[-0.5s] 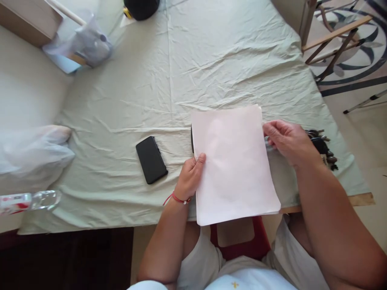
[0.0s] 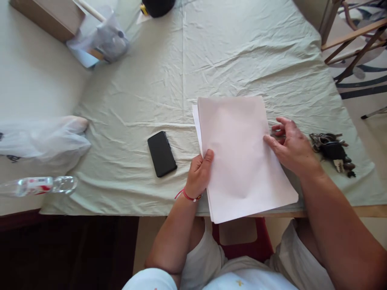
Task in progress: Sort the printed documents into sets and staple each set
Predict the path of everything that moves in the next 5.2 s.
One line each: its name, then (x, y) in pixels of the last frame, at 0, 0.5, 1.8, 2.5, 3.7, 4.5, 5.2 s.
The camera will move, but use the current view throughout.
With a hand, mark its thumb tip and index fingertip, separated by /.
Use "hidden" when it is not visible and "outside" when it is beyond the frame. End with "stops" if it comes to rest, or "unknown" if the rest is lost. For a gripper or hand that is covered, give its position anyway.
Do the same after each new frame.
stack of printed white papers: (241, 157) (243, 144) (231, 149) (229, 148) (229, 143) (229, 143) (225, 144)
left hand: (212, 149)/(215, 164) (205, 148)/(217, 156) (209, 144)/(215, 148) (207, 146)/(215, 149) (221, 172)/(222, 165) (219, 175)/(221, 170) (218, 179)/(220, 169)
right hand: (264, 138)/(270, 121) (262, 136)/(262, 135) (252, 147)/(262, 120) (229, 198)/(207, 180) (225, 190)/(223, 187) (223, 188)/(224, 186) (242, 159)/(239, 160)

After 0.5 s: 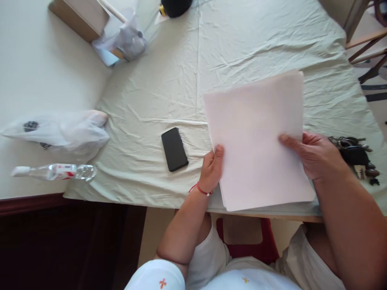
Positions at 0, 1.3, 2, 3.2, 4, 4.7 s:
stack of printed white papers: (259, 143) (246, 147) (243, 147) (244, 141) (244, 141) (239, 142)
left hand: (221, 145)/(230, 154) (224, 141)/(228, 146) (222, 143)/(228, 147) (235, 170)/(235, 163) (232, 173)/(233, 168) (232, 176)/(233, 167)
right hand: (279, 136)/(278, 135) (267, 147)/(281, 120) (240, 197)/(220, 177) (236, 188)/(236, 185) (235, 186)/(236, 184) (256, 158)/(253, 159)

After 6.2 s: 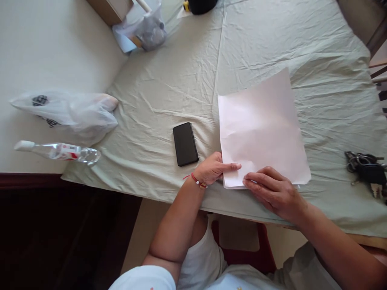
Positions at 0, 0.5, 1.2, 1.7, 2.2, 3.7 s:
stack of printed white papers: (262, 135) (261, 138) (258, 150) (275, 165) (285, 177) (274, 180)
left hand: (244, 170)/(245, 161) (247, 165)/(244, 161) (260, 173)/(255, 169) (268, 190)/(261, 186) (264, 192)/(262, 186) (241, 154)/(244, 156)
right hand: (253, 189)/(243, 186) (251, 191)/(242, 191) (285, 150)/(290, 142) (310, 147)/(311, 149) (306, 144)/(303, 151) (295, 161)/(289, 159)

